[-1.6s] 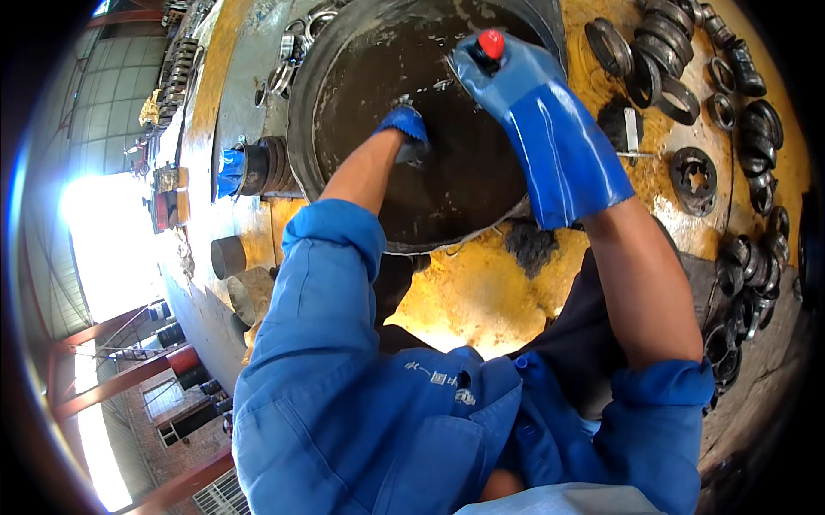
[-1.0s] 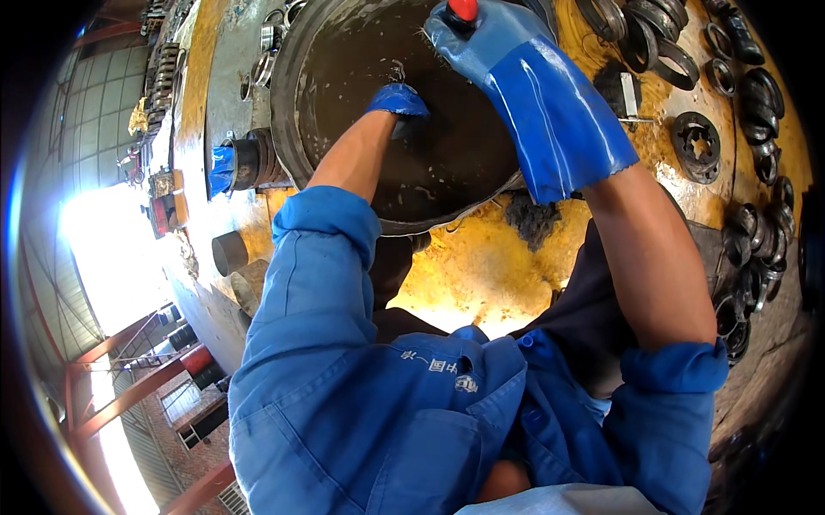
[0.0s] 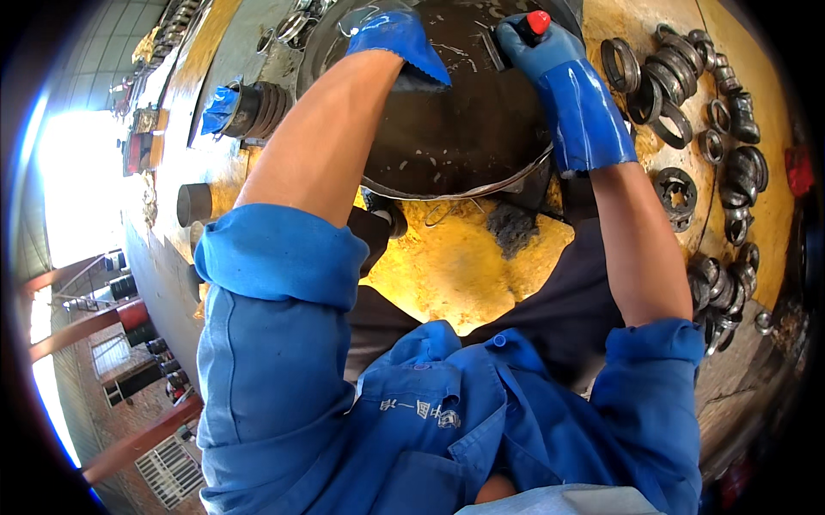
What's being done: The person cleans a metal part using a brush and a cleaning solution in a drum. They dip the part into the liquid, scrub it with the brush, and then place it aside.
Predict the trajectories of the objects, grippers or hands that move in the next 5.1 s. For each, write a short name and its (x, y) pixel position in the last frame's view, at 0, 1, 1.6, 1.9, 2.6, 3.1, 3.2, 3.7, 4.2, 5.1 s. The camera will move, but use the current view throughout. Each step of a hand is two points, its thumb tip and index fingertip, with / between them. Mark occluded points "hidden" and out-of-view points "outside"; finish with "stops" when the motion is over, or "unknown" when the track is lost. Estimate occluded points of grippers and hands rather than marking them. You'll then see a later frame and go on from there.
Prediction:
black brush with red-tipped handle: (518, 33) (508, 35) (520, 38) (517, 38) (521, 30) (495, 76) (488, 95) (454, 127) (478, 109) (460, 115)
grooved steel bearing ring: hidden hidden hidden hidden (392, 63) (434, 112) (445, 120) (434, 122) (445, 125) (425, 123)
left hand: (434, 70)/(417, 53) (401, 58)/(392, 51) (436, 80)/(420, 79) (430, 87)/(421, 87) (383, 62)/(382, 66) (388, 98)/(399, 100) (396, 114)/(406, 116) (410, 101)/(418, 102) (436, 101)/(441, 100) (409, 122)/(415, 112)
right hand: (502, 33)/(511, 27) (493, 35)/(501, 33) (506, 37)/(514, 38) (502, 39)/(509, 36) (503, 27)/(512, 29) (484, 79)/(492, 89) (479, 105)/(488, 111) (464, 130)/(456, 118) (466, 114)/(474, 106) (460, 115)/(452, 103)

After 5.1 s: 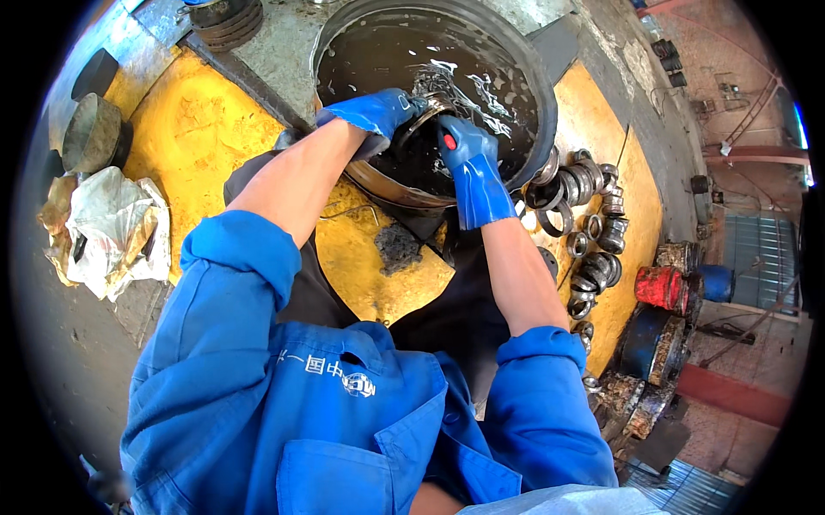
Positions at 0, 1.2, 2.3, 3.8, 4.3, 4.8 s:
black brush with red-tipped handle: (442, 135) (469, 113) (474, 105) (444, 135) (479, 109) (477, 112)
left hand: (416, 115)/(415, 110) (421, 90)/(422, 98) (405, 103)/(411, 106) (402, 91)/(399, 96) (392, 86)/(403, 74) (429, 86)/(418, 103)
right hand: (443, 134)/(442, 122) (459, 106)/(458, 100) (476, 98)/(470, 98) (442, 136)/(432, 120) (472, 115)/(469, 103) (473, 112)/(466, 104)

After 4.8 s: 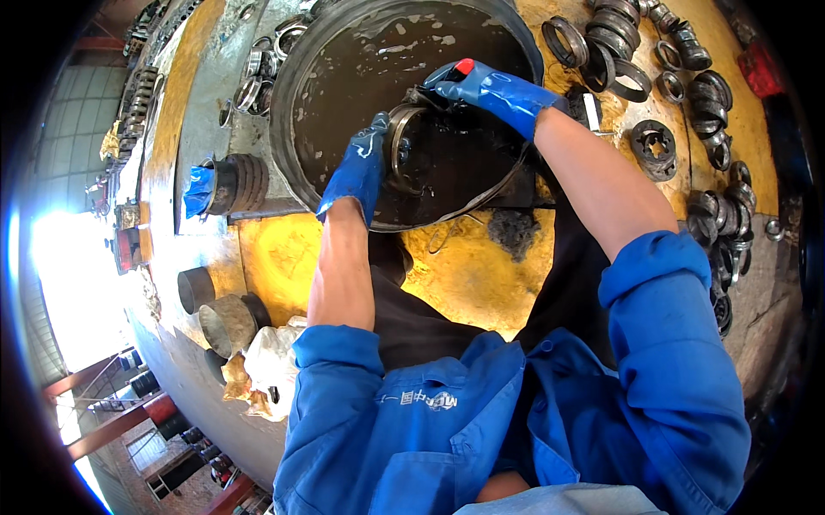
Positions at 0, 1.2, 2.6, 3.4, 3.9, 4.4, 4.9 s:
black brush with red-tipped handle: (442, 82) (439, 119) (441, 141) (412, 80) (423, 97) (413, 144) (416, 159)
grooved steel bearing ring: (410, 147) (377, 130) (391, 136) (414, 156) (399, 163) stops
left hand: (372, 123)/(388, 135) (347, 125)/(360, 112) (376, 140)/(371, 133) (387, 142)/(406, 141) (372, 152)/(393, 151) (372, 140)/(384, 146) (376, 154)/(398, 159)
right hand: (437, 88)/(428, 85) (427, 117)/(432, 119) (434, 149)/(425, 144) (397, 72)/(394, 68) (406, 94)/(405, 91) (416, 156)/(415, 148) (418, 147)/(400, 146)

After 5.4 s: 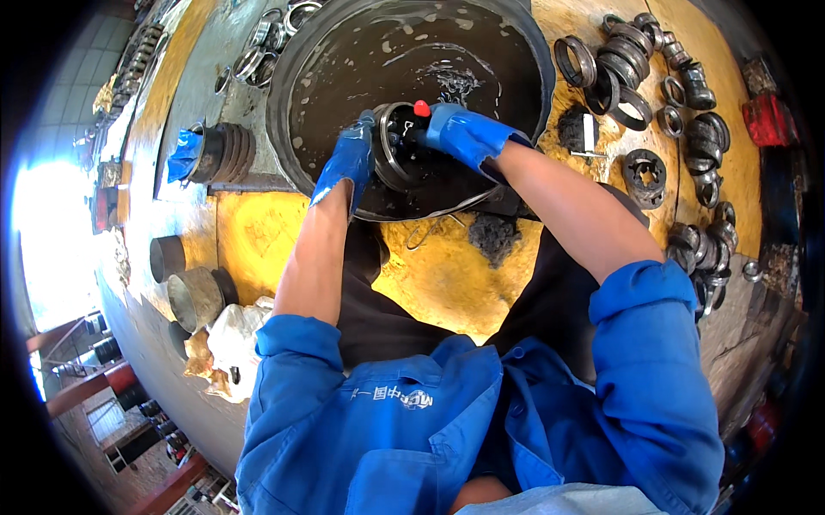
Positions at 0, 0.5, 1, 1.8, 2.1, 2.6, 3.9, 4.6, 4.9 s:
black brush with red-tipped handle: (415, 126) (410, 144) (413, 150) (408, 132) (405, 149) (408, 147) (419, 151) (426, 121) (417, 134)
left hand: (373, 111)/(383, 123) (362, 138)/(383, 150) (369, 112)/(380, 121) (360, 136)/(382, 152) (369, 128)/(381, 142) (371, 139)/(387, 149) (379, 141)/(397, 151) (370, 137)/(393, 143) (370, 139)/(394, 144)
right hand: (416, 133)/(421, 129) (426, 150)/(413, 143) (424, 142)/(407, 138) (408, 148)/(414, 142) (420, 150)/(411, 146) (421, 140)/(404, 134) (426, 140)/(402, 132) (417, 142)/(425, 134) (422, 147)/(419, 136)

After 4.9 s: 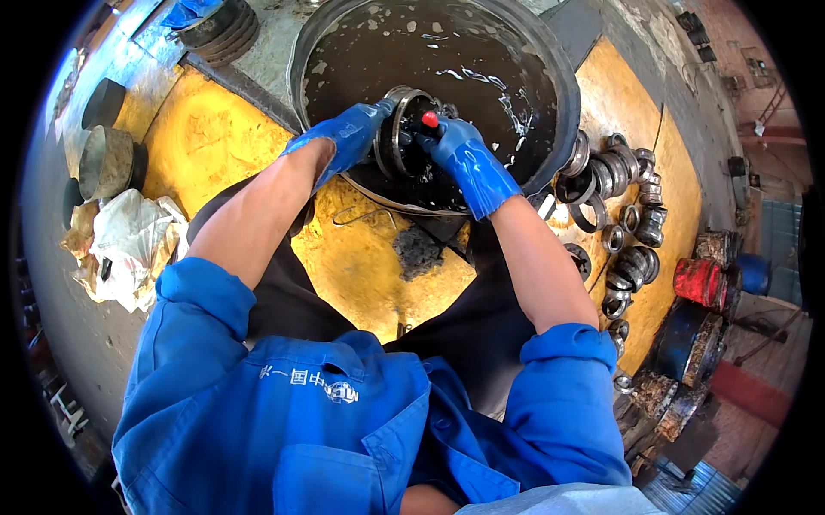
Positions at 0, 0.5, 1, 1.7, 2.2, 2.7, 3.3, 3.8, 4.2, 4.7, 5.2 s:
black brush with red-tipped handle: (424, 127) (425, 140) (446, 122) (500, 97) (472, 110) (428, 183) (463, 96) (479, 86) (448, 134) (440, 95) (466, 105)
grooved steel bearing ring: (404, 133) (405, 132) (413, 133) (420, 136) (410, 137) (413, 131) (409, 142) (408, 136) (402, 129) (400, 133) (432, 142)
left hand: (389, 104)/(401, 122) (401, 113)/(402, 130) (413, 113)/(412, 135) (397, 107)/(419, 114) (410, 95)/(429, 107) (406, 90)/(433, 103) (401, 91)/(428, 107) (397, 90)/(424, 107) (391, 90)/(416, 107) (396, 89)/(416, 107) (433, 109)/(436, 125)
right hand: (422, 141)/(423, 130) (436, 130)/(423, 118) (427, 135)/(430, 130) (489, 88)/(489, 94) (458, 102)/(463, 108) (428, 187)/(423, 178) (451, 89)/(449, 87) (475, 76)/(476, 83) (423, 136)/(429, 132) (418, 99)/(423, 103) (495, 75)/(494, 78)

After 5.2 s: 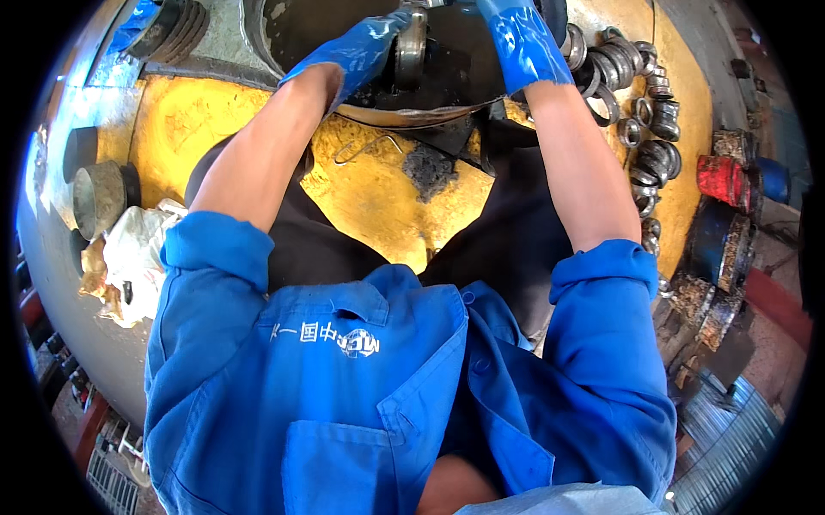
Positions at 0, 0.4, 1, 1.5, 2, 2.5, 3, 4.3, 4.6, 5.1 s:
black brush with red-tipped handle: (434, 3) (426, 20) (429, 6) (407, 11) (421, 61) (418, 52) (398, 37) (393, 39) (405, 27) (391, 32)
grooved steel bearing ring: (410, 49) (418, 44) (411, 60) (388, 58) (354, 47) (351, 58) (382, 38) (371, 22) (382, 24) (372, 25)
left hand: (401, 16)/(409, 33) (425, 49)/(419, 45) (408, 30)/(419, 47) (372, 16)/(376, 28) (295, 31)/(323, 29) (311, 28)/(336, 26) (402, 19)/(384, 23) (377, 55)/(345, 37) (384, 53)/(354, 37) (372, 52)/(343, 39)
right hand: outside outside outside (390, 13)/(382, 5) (412, 78)/(394, 65) (426, 63)/(418, 57) (393, 49)/(399, 46) (403, 43)/(389, 22) (399, 33)/(406, 30) (385, 44)/(392, 41)

